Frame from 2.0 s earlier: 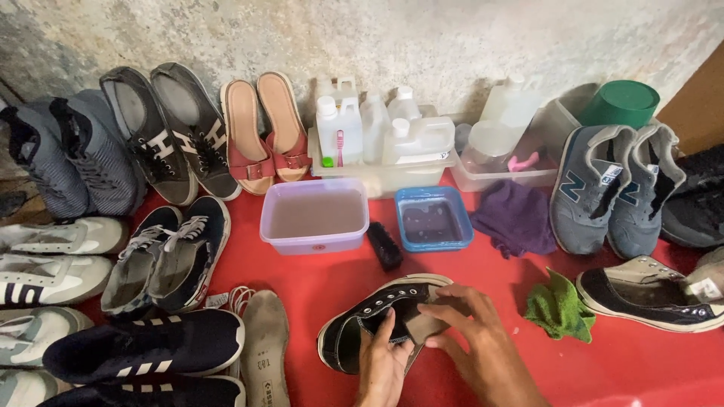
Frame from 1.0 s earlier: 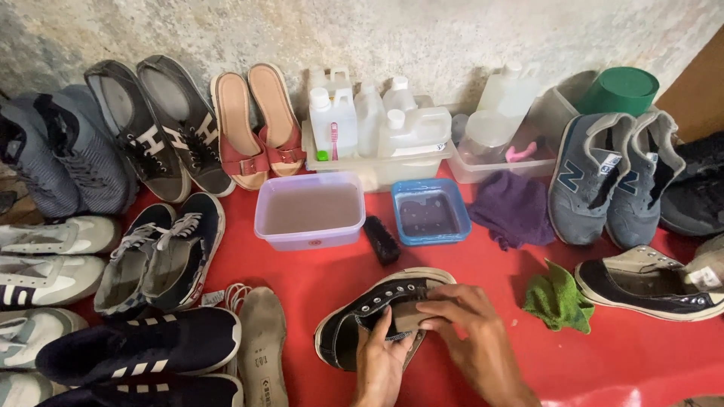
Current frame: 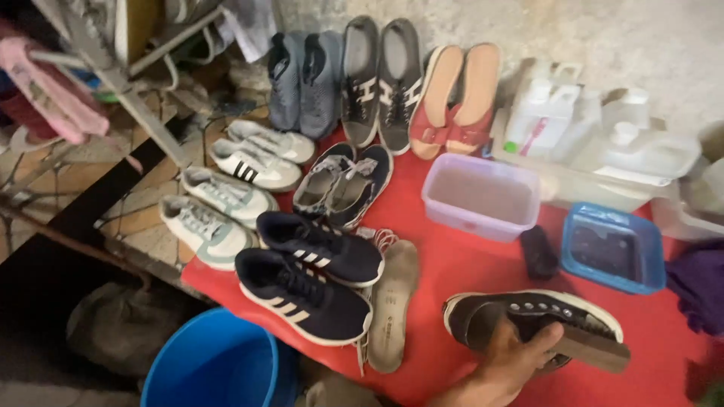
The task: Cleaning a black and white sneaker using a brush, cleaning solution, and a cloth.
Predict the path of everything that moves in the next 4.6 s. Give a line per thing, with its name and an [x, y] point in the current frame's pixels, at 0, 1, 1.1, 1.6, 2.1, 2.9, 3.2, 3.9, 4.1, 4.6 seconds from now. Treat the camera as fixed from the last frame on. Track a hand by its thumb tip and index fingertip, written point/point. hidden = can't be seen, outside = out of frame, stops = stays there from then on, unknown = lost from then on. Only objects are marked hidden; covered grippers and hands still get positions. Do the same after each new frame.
black and white laceless sneaker: [529, 320] [522, 323] [519, 323] [515, 324] [510, 322] [510, 324] [511, 323] stops
wooden scrub brush: [590, 348] [578, 350] [579, 349] [588, 345] [608, 341] [596, 348] [585, 360] [609, 348] [617, 365] [602, 356]
left hand: [559, 323]/[550, 311] [537, 319]/[527, 313] [533, 317]/[527, 305] [532, 323]/[516, 304] [529, 325]/[506, 308] [529, 323]/[509, 310] [529, 321]/[509, 307] [527, 324]/[509, 308] [532, 325]/[518, 303] [530, 322]/[524, 308]
right hand: outside/[653, 388] [533, 363]/[590, 344] [531, 352]/[587, 341] [550, 342]/[597, 323] [562, 346]/[614, 317] [557, 359]/[596, 333] [542, 370]/[580, 343] [561, 350]/[610, 339] [578, 348]/[591, 351] [575, 354]/[608, 333]

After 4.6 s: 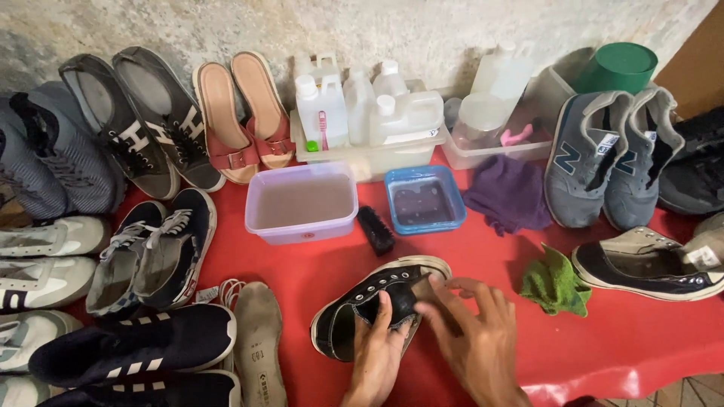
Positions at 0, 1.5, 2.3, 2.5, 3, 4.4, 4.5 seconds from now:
wooden scrub brush: [436, 297] [423, 295] [426, 300] [446, 283] [444, 285] [434, 307] [430, 309]
right hand: [420, 305]/[431, 277] [396, 321]/[408, 286] [405, 317]/[406, 297] [418, 303]/[423, 274] [416, 306]/[422, 281] [408, 336]/[442, 282] [404, 340]/[440, 288]

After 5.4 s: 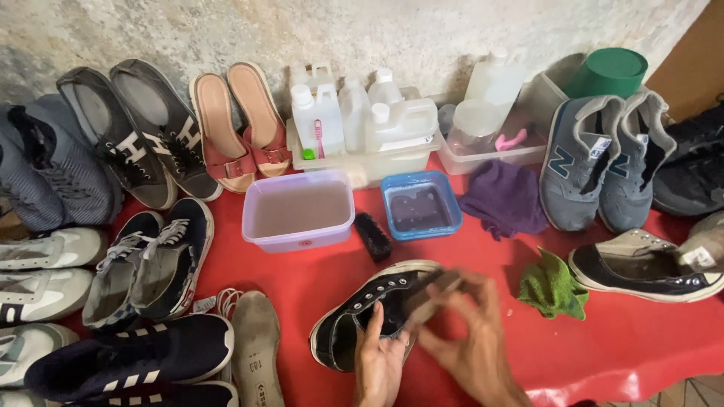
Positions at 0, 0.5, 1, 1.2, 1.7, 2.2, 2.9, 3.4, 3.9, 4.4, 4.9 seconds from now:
wooden scrub brush: [431, 296] [420, 304] [417, 308] [411, 310] [415, 305] [422, 300] [438, 283] [442, 282] [437, 283] stops
left hand: [379, 308]/[374, 293] [379, 308]/[383, 292] [377, 306]/[386, 288] [376, 305]/[390, 290] [373, 306]/[388, 291] [371, 305]/[388, 289] [370, 308]/[387, 300] [367, 307]/[389, 294] [369, 307]/[386, 292] [368, 309]/[387, 291] [367, 310]/[381, 291]
right hand: [412, 328]/[430, 293] [397, 331]/[414, 296] [396, 339]/[413, 297] [390, 345]/[405, 303] [396, 337]/[411, 295] [401, 331]/[416, 294] [413, 306]/[432, 276] [414, 304]/[436, 272] [411, 308]/[425, 273] stops

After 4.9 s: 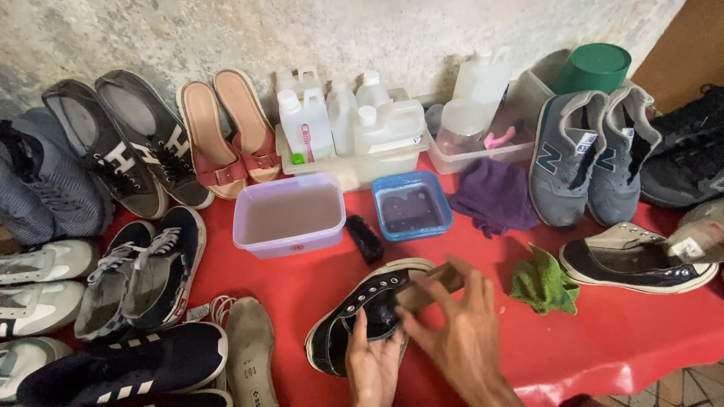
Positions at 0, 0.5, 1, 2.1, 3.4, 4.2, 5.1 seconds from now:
wooden scrub brush: [429, 287] [432, 288] [423, 294] [431, 290] [480, 268] stops
green cloth: [543, 284] [543, 284] [543, 284] [543, 284] [532, 288] [402, 294] [414, 280]
left hand: [360, 312]/[374, 293] [359, 310]/[373, 293] [361, 311]/[367, 298] [360, 310]/[371, 294] [353, 303]/[369, 287] [354, 300]/[377, 287] [358, 297]/[373, 282]
right hand: [401, 311]/[416, 275] [404, 311]/[422, 279] [404, 323]/[416, 285] [407, 315]/[416, 281] [530, 305]/[534, 283] [425, 314]/[401, 292] [430, 299]/[409, 285]

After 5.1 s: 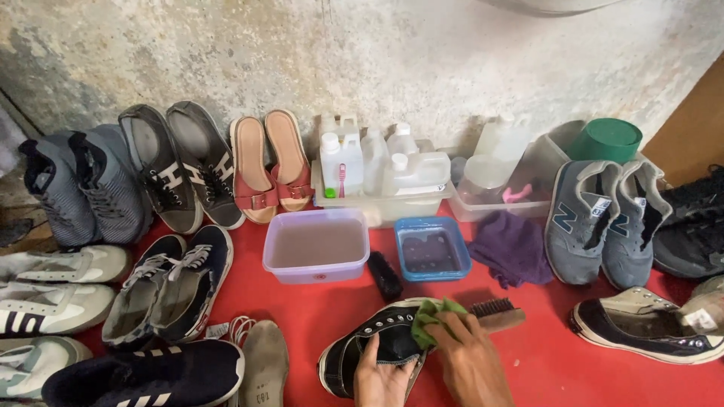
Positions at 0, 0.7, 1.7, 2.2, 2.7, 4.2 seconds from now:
green cloth: [434, 320] [434, 323] [447, 314] [427, 331] [423, 324] [429, 361]
left hand: [375, 333]/[389, 319] [375, 340]/[383, 326] [366, 332]/[380, 320] [379, 326]/[377, 316] [380, 328]/[379, 320] [424, 399]/[403, 372]
right hand: [446, 342]/[426, 326] [428, 331]/[429, 318] [459, 331]/[443, 309] [441, 355]/[415, 336] [430, 342]/[419, 312] [436, 385]/[416, 364]

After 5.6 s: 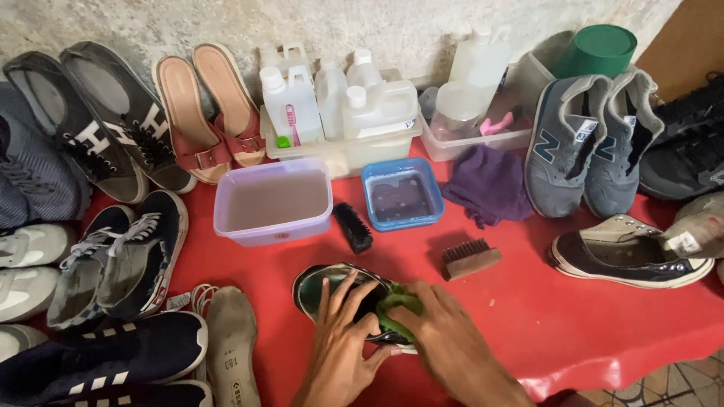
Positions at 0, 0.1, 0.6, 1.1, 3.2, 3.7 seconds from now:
black and white laceless sneaker: [362, 306] [366, 304] [361, 304] [370, 303] [378, 297] [378, 301]
green cloth: [399, 312] [404, 317] [396, 311] [436, 337] [537, 308] [537, 308]
left hand: [405, 348]/[374, 341] [404, 351]/[374, 345] [403, 348]/[390, 304] [401, 348]/[375, 331] [349, 327]/[360, 311] [351, 325]/[355, 326]
right hand: [403, 333]/[385, 313] [419, 341]/[399, 320] [400, 329]/[388, 305] [446, 345]/[429, 331] unknown

